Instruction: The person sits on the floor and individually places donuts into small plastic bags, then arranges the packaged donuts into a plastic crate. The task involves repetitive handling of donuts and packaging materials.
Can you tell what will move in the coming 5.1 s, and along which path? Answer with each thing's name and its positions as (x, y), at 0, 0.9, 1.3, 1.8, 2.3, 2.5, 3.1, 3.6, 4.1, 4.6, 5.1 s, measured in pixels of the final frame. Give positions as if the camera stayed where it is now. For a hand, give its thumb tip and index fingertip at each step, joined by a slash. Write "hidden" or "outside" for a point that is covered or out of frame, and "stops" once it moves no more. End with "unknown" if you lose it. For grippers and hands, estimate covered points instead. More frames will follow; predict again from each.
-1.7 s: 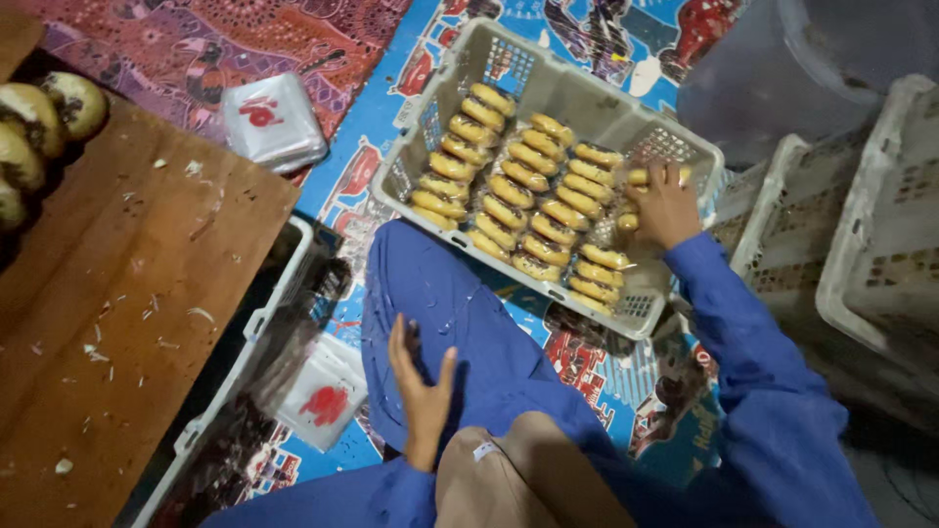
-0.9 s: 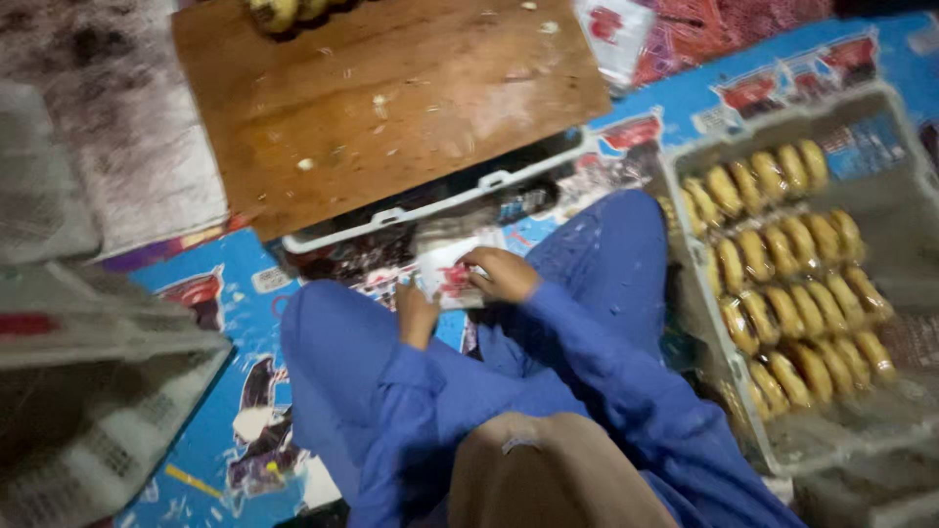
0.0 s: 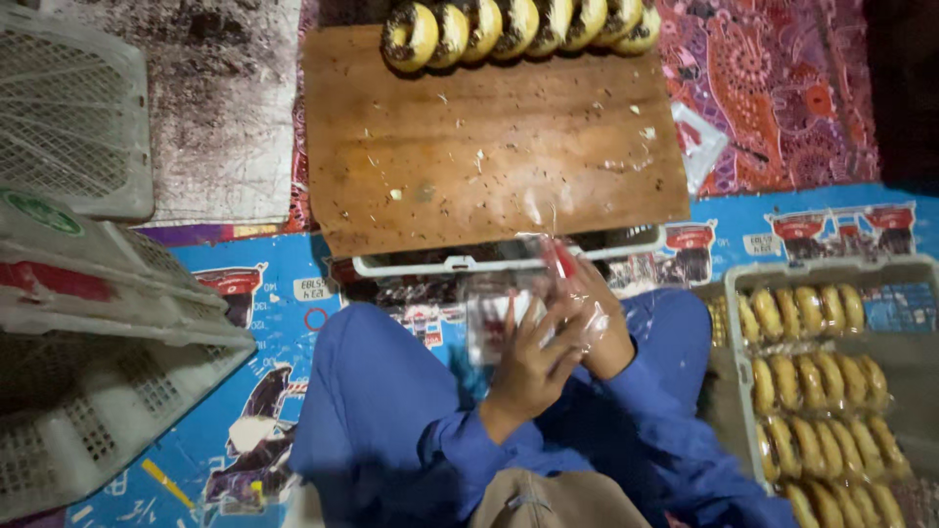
chocolate sprinkle donut: (409, 37) (392, 168) (440, 317) (471, 341) (501, 354) (528, 413) (519, 393) (497, 393) (487, 398) (450, 407) (395, 357)
clear plastic bag with red logo: (565, 286) (307, 294) (384, 306) (446, 349) (498, 358) (530, 420) (524, 408) (502, 405) (490, 404) (450, 415) (397, 356)
left hand: (579, 352)/(584, 321) (269, 313)/(293, 276) (347, 315)/(357, 269) (397, 358)/(403, 300) (468, 364)/(458, 328) (489, 372)/(479, 344) (509, 441)/(515, 422) (497, 433)/(493, 418) (494, 449)/(492, 440) (412, 405)/(410, 404) (353, 330)/(355, 336)
right hand: (542, 303)/(536, 258) (400, 185)/(403, 137) (439, 358)/(456, 283) (477, 391)/(492, 316) (539, 353)/(544, 335) (543, 418)/(523, 401) (529, 427)/(519, 418) (528, 435)/(506, 419) (506, 435)/(501, 424) (600, 314)/(595, 291) (441, 305)/(437, 297)

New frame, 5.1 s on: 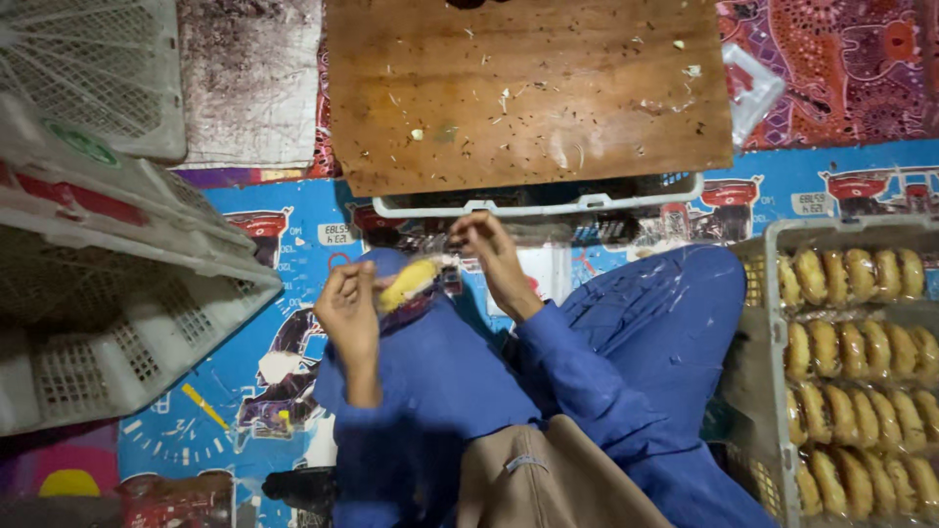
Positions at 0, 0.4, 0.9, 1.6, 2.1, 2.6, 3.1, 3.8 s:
chocolate sprinkle donut: (409, 287) (420, 311) (414, 323) (454, 245) stops
chocolate sprinkle donut: outside outside outside outside outside outside (454, 162) (485, 282)
clear plastic bag with red logo: (411, 286) (417, 303) (415, 328) (454, 245) stops
clear plastic bag with red logo: (534, 279) (534, 279) (534, 279) (518, 271) (594, 210) (340, 234) (355, 211) (478, 285)
left hand: (369, 261)/(371, 268) (366, 267)/(368, 276) (390, 347)/(387, 357) (472, 260)/(464, 237) (604, 296)/(592, 252) (307, 271)/(324, 259) (331, 246)/(355, 212) (480, 302)/(493, 217)
right hand: (456, 241)/(453, 233) (435, 244)/(435, 259) (450, 331)/(455, 339) (531, 272)/(528, 266) (570, 254)/(591, 192) (468, 24)/outside (490, 215)/(494, 130) (514, 322)/(551, 240)

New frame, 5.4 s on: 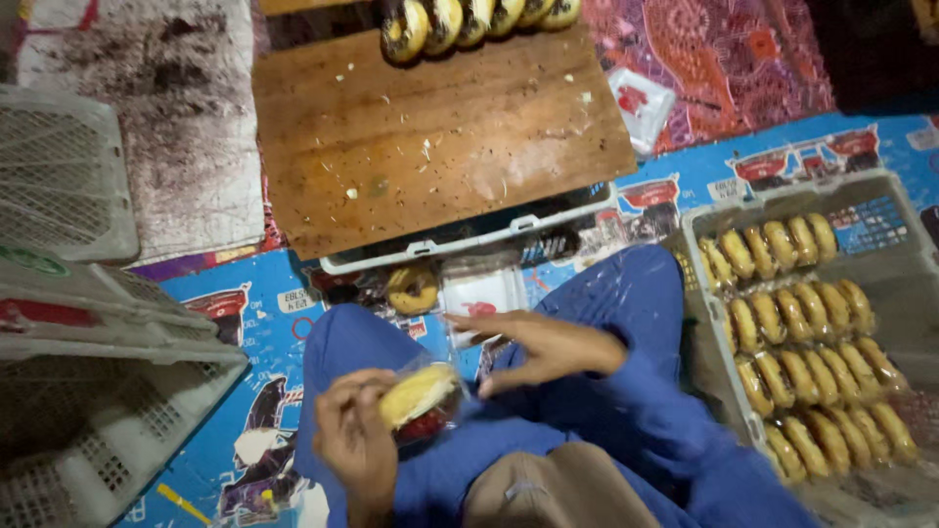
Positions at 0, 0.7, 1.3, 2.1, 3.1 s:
chocolate sprinkle donut: (420, 400) (407, 334) (406, 296) (406, 296) hidden
chocolate sprinkle donut: (405, 29) (405, 29) (405, 29) (392, 35) (390, 297)
clear plastic bag with red logo: (421, 405) (405, 335) (406, 296) (406, 296) hidden
clear plastic bag with red logo: (483, 304) (483, 304) (473, 298) (293, 326) (391, 302)
left hand: (370, 386)/(367, 382) (384, 351)/(376, 355) (469, 301)/(457, 294) (253, 346)/(273, 326) (381, 301)/(383, 250)
right hand: (507, 387)/(475, 330) (470, 308)/(478, 292) (488, 322)/(486, 313) (406, 91)/(400, 7) (427, 333)/(427, 248)

